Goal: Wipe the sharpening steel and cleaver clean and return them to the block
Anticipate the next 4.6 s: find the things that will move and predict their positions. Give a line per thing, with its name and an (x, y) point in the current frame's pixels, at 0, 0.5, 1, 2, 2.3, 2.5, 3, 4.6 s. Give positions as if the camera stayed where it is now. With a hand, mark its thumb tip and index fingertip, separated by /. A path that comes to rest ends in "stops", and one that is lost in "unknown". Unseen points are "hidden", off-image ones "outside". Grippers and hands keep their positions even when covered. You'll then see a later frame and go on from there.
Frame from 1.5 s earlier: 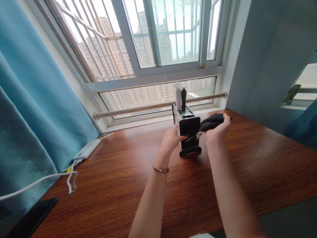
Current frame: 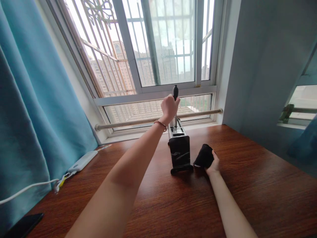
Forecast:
black and white cloth: (204, 157) (206, 156) (175, 185) (149, 222) (149, 218) (149, 216) (150, 218) (158, 194)
black-handled sharpening steel: (176, 109) (163, 136) (142, 179) (140, 199) (140, 197) (142, 195) (142, 194) (133, 177)
right hand: (212, 152)/(207, 148) (215, 151)/(209, 147) (182, 165)/(170, 167) (140, 203)/(138, 208) unknown

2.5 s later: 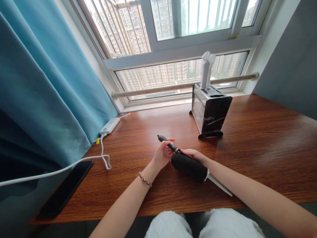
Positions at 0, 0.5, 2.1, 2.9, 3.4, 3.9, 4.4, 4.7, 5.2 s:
black and white cloth: (189, 167) (192, 169) (193, 152) (215, 134) (207, 140) (197, 148) (188, 152) (187, 156) (192, 151)
black-handled sharpening steel: (178, 151) (178, 151) (164, 138) (190, 137) (189, 137) (192, 138) (193, 136) (194, 137) (199, 148)
left hand: (170, 142)/(173, 141) (171, 139)/(174, 144) (135, 134)/(148, 134) (173, 147)/(175, 150) (170, 146)/(172, 150) (173, 147)/(176, 152) (178, 150)/(178, 148) (176, 148)/(178, 153) (176, 153)/(177, 163)
right hand: (180, 151)/(178, 156) (180, 155)/(179, 158) (198, 133)/(197, 139) (225, 121)/(216, 120) unknown

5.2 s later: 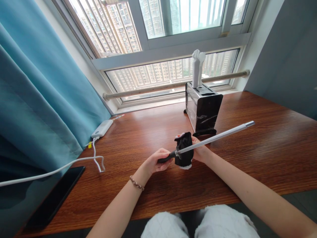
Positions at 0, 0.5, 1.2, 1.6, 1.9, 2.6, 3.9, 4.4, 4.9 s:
black-handled sharpening steel: (192, 147) (195, 148) (187, 132) (189, 136) (190, 137) (191, 141) (189, 132) (191, 137) (190, 135)
left hand: (169, 154)/(170, 163) (173, 153)/(174, 163) (168, 147)/(171, 153) (170, 149)/(173, 154) (169, 149)/(172, 155) (170, 149)/(172, 158) (168, 149)/(172, 155) (171, 152)/(171, 155) (168, 147)/(172, 157)
right hand: (184, 142)/(179, 139) (182, 146)/(177, 141) (181, 143)/(177, 140) (182, 146)/(179, 141) (183, 149)/(178, 139) (183, 150)/(176, 138) (182, 142)/(180, 141) (182, 146)/(177, 140) (184, 143)/(182, 142)

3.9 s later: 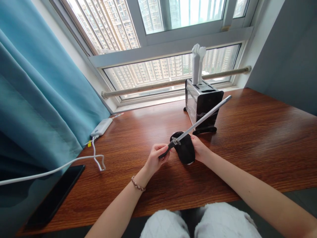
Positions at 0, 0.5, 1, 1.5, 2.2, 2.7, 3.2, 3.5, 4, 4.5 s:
black and white cloth: (184, 148) (181, 152) (184, 148) (182, 145) (183, 147) (186, 142) (198, 128) (211, 119) (214, 117) (183, 149)
left hand: (168, 147)/(171, 153) (171, 150)/(171, 153) (168, 146)/(172, 155) (169, 145)/(172, 154) (172, 150)/(173, 146) (172, 148)/(173, 152) (170, 147)/(172, 148) (165, 145)/(168, 151) (166, 146)/(169, 151) (168, 147)/(170, 153)
right hand: (182, 140)/(180, 139) (181, 144)/(176, 139) (184, 141)/(182, 140) (182, 142)/(181, 139) (182, 142)/(182, 139) (186, 138)/(185, 135) (203, 123)/(204, 122) (222, 113)/(219, 112) (228, 109)/(218, 106) (185, 139)/(184, 139)

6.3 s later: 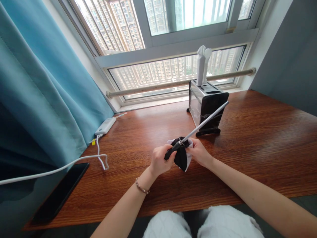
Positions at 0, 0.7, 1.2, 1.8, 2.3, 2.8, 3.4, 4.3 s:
black and white cloth: (182, 155) (182, 156) (184, 158) (182, 155) (184, 156) (184, 155) (186, 147) (194, 136)
left hand: (176, 155)/(175, 152) (177, 153)/(175, 153) (175, 149)/(179, 157) (174, 148)/(176, 150) (179, 152)/(179, 157) (173, 150)/(177, 159) (181, 152)/(180, 158) (177, 148)/(176, 148)
right hand: (183, 149)/(182, 146) (184, 148)/(181, 145) (185, 148)/(180, 149) (183, 147)/(181, 145) (184, 148)/(184, 148) (184, 146)/(185, 146) (186, 143)/(186, 141) (198, 131)/(200, 129)

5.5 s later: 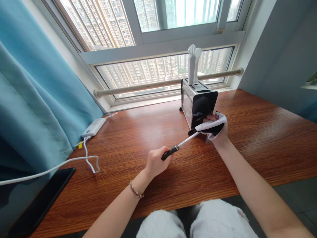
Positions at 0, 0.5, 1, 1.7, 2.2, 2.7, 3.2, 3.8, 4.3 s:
black and white cloth: (212, 126) (200, 135) (186, 145) (182, 155) (182, 155) (176, 150) (176, 153) stops
black-handled sharpening steel: (189, 139) (188, 138) (189, 140) (187, 136) (187, 135) (183, 131) (185, 136) (183, 132) (181, 130)
left hand: (172, 155)/(170, 155) (173, 154)/(170, 155) (171, 157)/(169, 157) (170, 155)/(169, 156) (170, 155)/(169, 156) (171, 151)/(169, 150) (172, 153)/(169, 153) (168, 151)/(169, 154) (167, 150)/(168, 152)

